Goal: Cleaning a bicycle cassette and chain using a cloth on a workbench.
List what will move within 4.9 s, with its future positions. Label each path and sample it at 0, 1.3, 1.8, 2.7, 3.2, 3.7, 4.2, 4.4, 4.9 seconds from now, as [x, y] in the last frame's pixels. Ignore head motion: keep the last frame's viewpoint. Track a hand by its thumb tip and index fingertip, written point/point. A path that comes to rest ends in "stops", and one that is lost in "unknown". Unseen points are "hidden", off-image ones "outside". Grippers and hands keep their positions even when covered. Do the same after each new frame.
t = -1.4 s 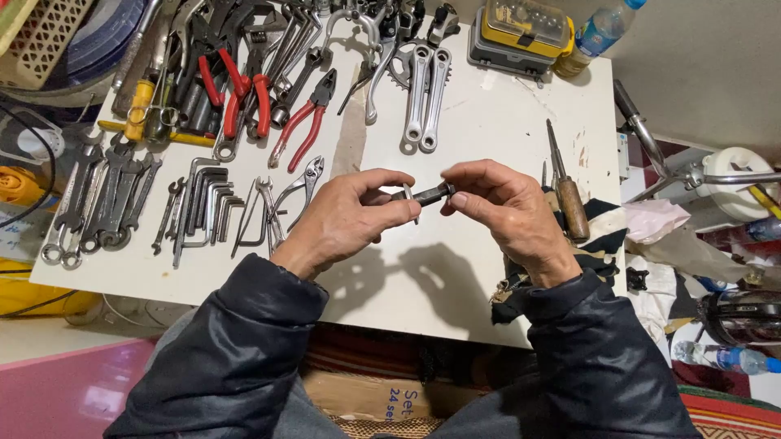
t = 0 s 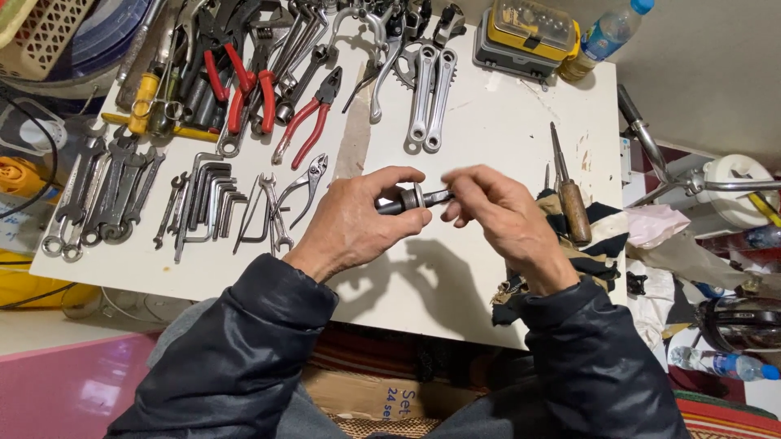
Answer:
right hand: [460, 182]/[443, 187] [455, 195]/[446, 203] [453, 203]/[441, 200] [458, 182]/[442, 217] [462, 189]/[448, 220] [454, 187]/[445, 225] [458, 196]/[446, 213] [449, 197]/[438, 197] [453, 190]/[448, 223]

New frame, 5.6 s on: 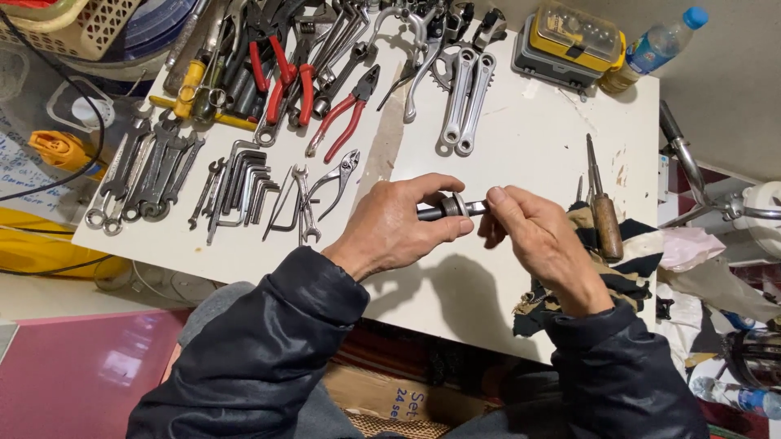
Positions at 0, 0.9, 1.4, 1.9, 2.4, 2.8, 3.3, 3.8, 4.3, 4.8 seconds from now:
dark bottom bracket spindle: [441, 212] [441, 214] [442, 215] [440, 215] [440, 215] [444, 212] [466, 202] [467, 217] [451, 222] [451, 196]
small dark axle nut: [489, 206] [490, 209] [493, 210] [493, 207] [494, 208] [494, 202] [496, 182] [502, 193] [490, 183] [447, 142]
left hand: [462, 227]/[459, 188] [467, 227]/[458, 190] [468, 229]/[459, 191] [468, 227]/[458, 191] [469, 228]/[460, 190] [473, 229]/[463, 189] [459, 199]/[452, 179] [460, 204]/[456, 189] [453, 202]/[451, 196] [456, 188]/[451, 175]
right hand: [496, 192]/[479, 221] [492, 206]/[478, 210] [490, 213]/[475, 213] [493, 211]/[477, 209] [494, 213]/[479, 203] [494, 203]/[481, 205] [525, 181]/[499, 174] [482, 218]/[499, 169] [470, 227]/[480, 181] [451, 241]/[444, 223]

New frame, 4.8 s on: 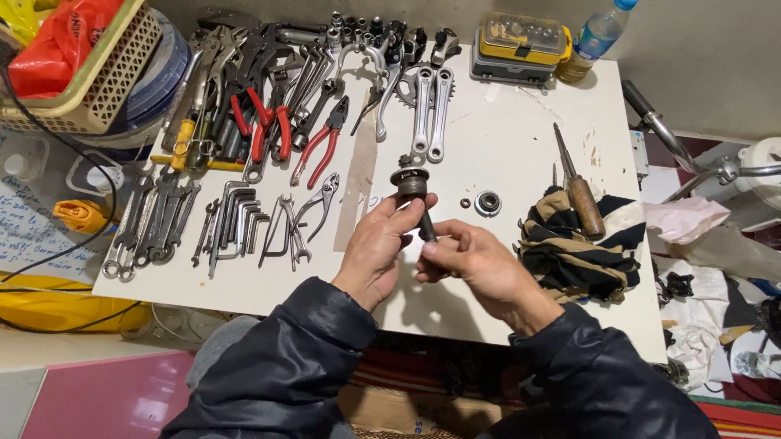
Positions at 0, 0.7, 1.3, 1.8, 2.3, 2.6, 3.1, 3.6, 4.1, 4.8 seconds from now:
dark bottom bracket spindle: [420, 207] [423, 248] [433, 254] [421, 221] [417, 218] [417, 219] [413, 220] [419, 226] [424, 229] [418, 235]
round metal bearing cup: [488, 204] [488, 204] [488, 204] [488, 204] [489, 200] [486, 201] [485, 198] [463, 203] [436, 220] [421, 227]
left hand: [419, 199]/[419, 188] [403, 205]/[408, 225] [422, 255]/[419, 256] [410, 225]/[409, 225] [407, 224]/[408, 225] [406, 225]/[408, 227] [401, 228]/[405, 227] [406, 231]/[410, 234] [409, 228]/[415, 235] [425, 223]/[424, 223]
right hand: [424, 246]/[420, 232] [458, 241]/[449, 253] [454, 238]/[445, 250] [506, 213]/[516, 191] [490, 214]/[494, 186] [488, 215]/[491, 191] [490, 205]/[498, 189] [490, 209]/[478, 187] [460, 234]/[453, 203] [440, 241]/[433, 210]

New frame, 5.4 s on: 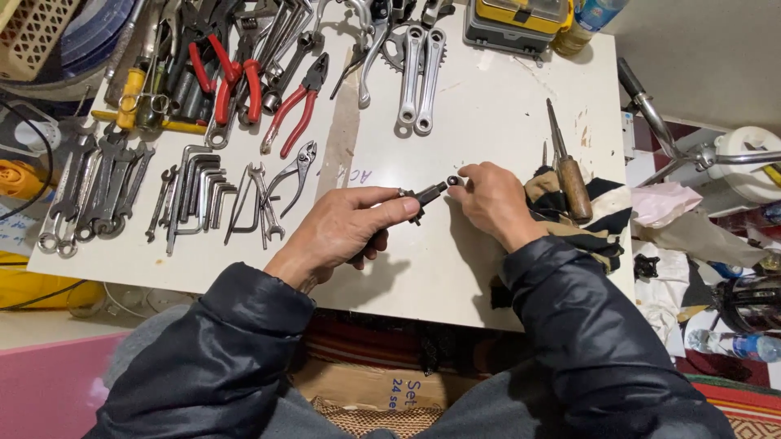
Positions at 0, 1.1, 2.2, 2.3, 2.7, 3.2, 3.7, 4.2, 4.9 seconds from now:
dark bottom bracket spindle: [400, 209] [409, 213] [405, 219] [405, 220] [407, 219] stops
round metal bearing cup: [412, 205] [415, 212] [416, 219] stops
small dark axle nut: [454, 182] [452, 190] [453, 208] [454, 210] [456, 205] [456, 210] stops
left hand: [414, 204]/[407, 202] [420, 216]/[410, 207] [424, 226]/[411, 216] [425, 228]/[411, 217] [425, 225]/[411, 214] [427, 226]/[413, 215] stops
right hand: [451, 192]/[464, 175] [459, 198]/[454, 175] [451, 186]/[448, 224] [452, 183]/[452, 231] [469, 207]/[451, 179] [463, 180]/[448, 222] [458, 188]/[454, 237] [456, 200]/[449, 224] [456, 202]/[451, 223]

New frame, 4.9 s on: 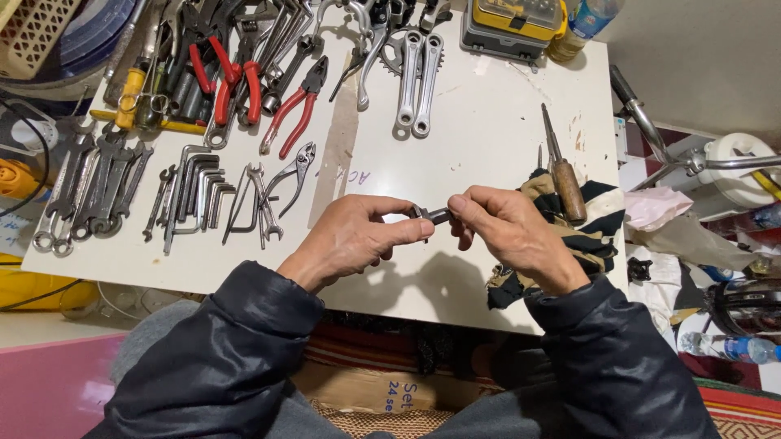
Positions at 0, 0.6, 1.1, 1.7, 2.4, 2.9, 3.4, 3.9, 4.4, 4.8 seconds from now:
left hand: [430, 227]/[414, 217] [433, 229]/[415, 218] [433, 232]/[418, 219] [431, 229]/[422, 220] [425, 241]/[415, 208] [433, 238]/[418, 216] [433, 233]/[421, 221] [431, 242]/[418, 213] stops
right hand: [454, 202]/[449, 223] [457, 211]/[447, 219] [457, 225]/[452, 208] [462, 226]/[453, 202] [457, 218]/[448, 228] [460, 218]/[449, 225] [461, 227]/[447, 208] [451, 203]/[449, 239] [460, 207]/[450, 232] [467, 210]/[451, 195]

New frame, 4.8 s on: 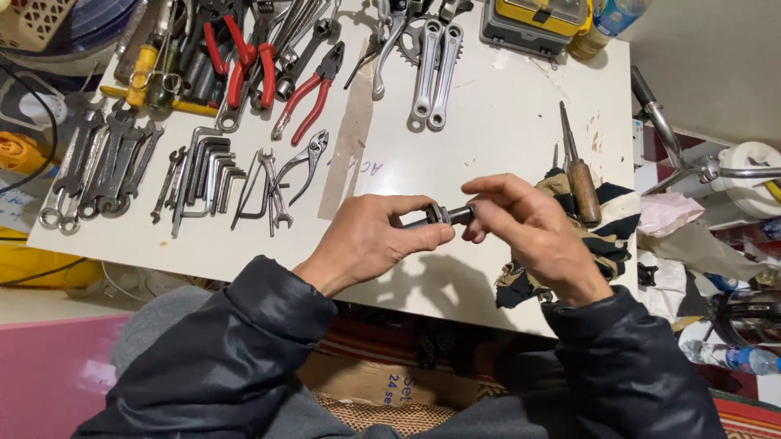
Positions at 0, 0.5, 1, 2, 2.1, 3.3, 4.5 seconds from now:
dark bottom bracket spindle: [419, 223] [417, 227] [416, 228] [417, 227] [416, 226] [402, 190] [308, 91]
round metal bearing cup: [438, 217] [439, 221] [439, 221] [440, 220] [438, 218] [417, 166] [305, 59]
small dark axle nut: [472, 212] [470, 215] [470, 215] [474, 211] [472, 209] [437, 134] outside
left hand: [447, 235]/[433, 212] [450, 242]/[435, 206] [447, 244]/[433, 209] [453, 243]/[438, 206] [453, 236]/[434, 207] [407, 168]/[420, 193] [283, 86]/[342, 119]
right hand: [481, 206]/[464, 191] [473, 202]/[463, 237] [474, 212]/[463, 224] [473, 218]/[462, 211] [470, 213]/[459, 204] [447, 230]/[450, 215] [233, 174]/[250, 173]

